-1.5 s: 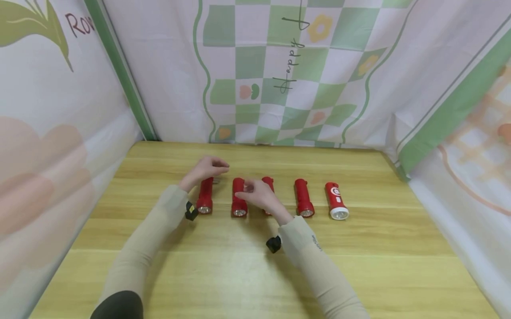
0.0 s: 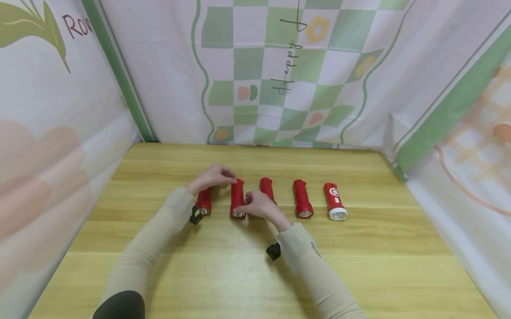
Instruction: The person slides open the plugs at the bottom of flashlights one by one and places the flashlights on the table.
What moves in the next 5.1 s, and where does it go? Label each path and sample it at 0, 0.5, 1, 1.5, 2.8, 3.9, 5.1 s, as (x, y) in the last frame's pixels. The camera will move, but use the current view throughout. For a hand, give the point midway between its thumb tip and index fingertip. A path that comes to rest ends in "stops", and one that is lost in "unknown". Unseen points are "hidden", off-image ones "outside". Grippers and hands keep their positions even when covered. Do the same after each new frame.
red flashlight: (237, 198) (237, 198) (237, 198) (237, 198) (237, 191) (240, 182) (246, 177)
left hand: (246, 180) (247, 182) (248, 183) (249, 183) (249, 176) (248, 167) (251, 161)
right hand: (250, 206) (249, 210) (248, 209) (248, 208) (247, 202) (250, 188) (258, 180)

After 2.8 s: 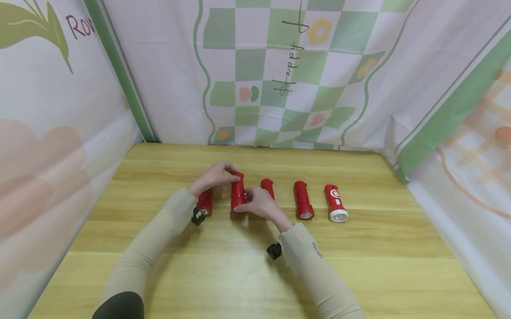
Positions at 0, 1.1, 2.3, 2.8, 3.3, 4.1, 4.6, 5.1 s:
red flashlight: (238, 192) (241, 183) (247, 178) (249, 179) (250, 178) stops
left hand: (250, 177) (249, 168) (252, 162) stops
right hand: (247, 203) (251, 189) (259, 181) (261, 181) (262, 181) stops

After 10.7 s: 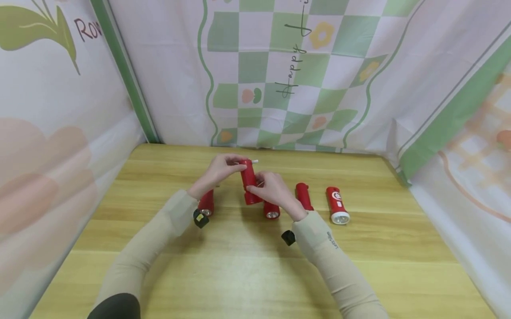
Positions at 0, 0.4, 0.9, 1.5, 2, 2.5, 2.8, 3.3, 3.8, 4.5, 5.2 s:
red flashlight: (249, 182) (248, 184) (246, 187) (244, 191) (241, 196) stops
left hand: (257, 163) (257, 165) (256, 168) (254, 173) (252, 178) (250, 179) stops
right hand: (259, 185) (258, 187) (257, 190) (255, 195) (253, 197) (251, 198) (250, 198) (250, 199) (250, 198) (253, 196) (266, 185)

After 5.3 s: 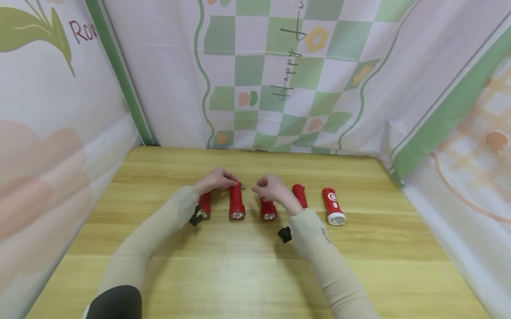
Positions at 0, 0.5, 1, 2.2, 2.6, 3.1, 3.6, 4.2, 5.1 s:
red flashlight: (267, 205) (267, 205) (267, 205) (267, 200) (267, 200) (268, 200) (268, 201) (270, 198) (270, 192)
left hand: (248, 184) (249, 184) (249, 184) (249, 183) (249, 183) (249, 183) (249, 183) (249, 183) (245, 174)
right hand: (266, 186) (277, 187) (282, 190) (279, 201) (278, 202) (277, 202) (278, 201) (280, 196) (281, 189)

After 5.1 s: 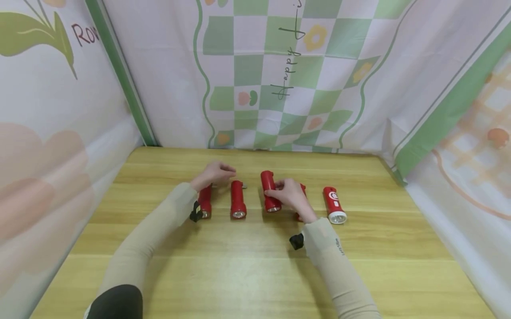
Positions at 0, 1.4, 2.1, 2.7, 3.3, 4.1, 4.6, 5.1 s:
red flashlight: (270, 191) (268, 181) (268, 179) (267, 181) stops
left hand: (246, 173) (262, 162) (270, 157) (269, 160) (269, 162) stops
right hand: (281, 188) (279, 179) (278, 177) (277, 179) (276, 180) stops

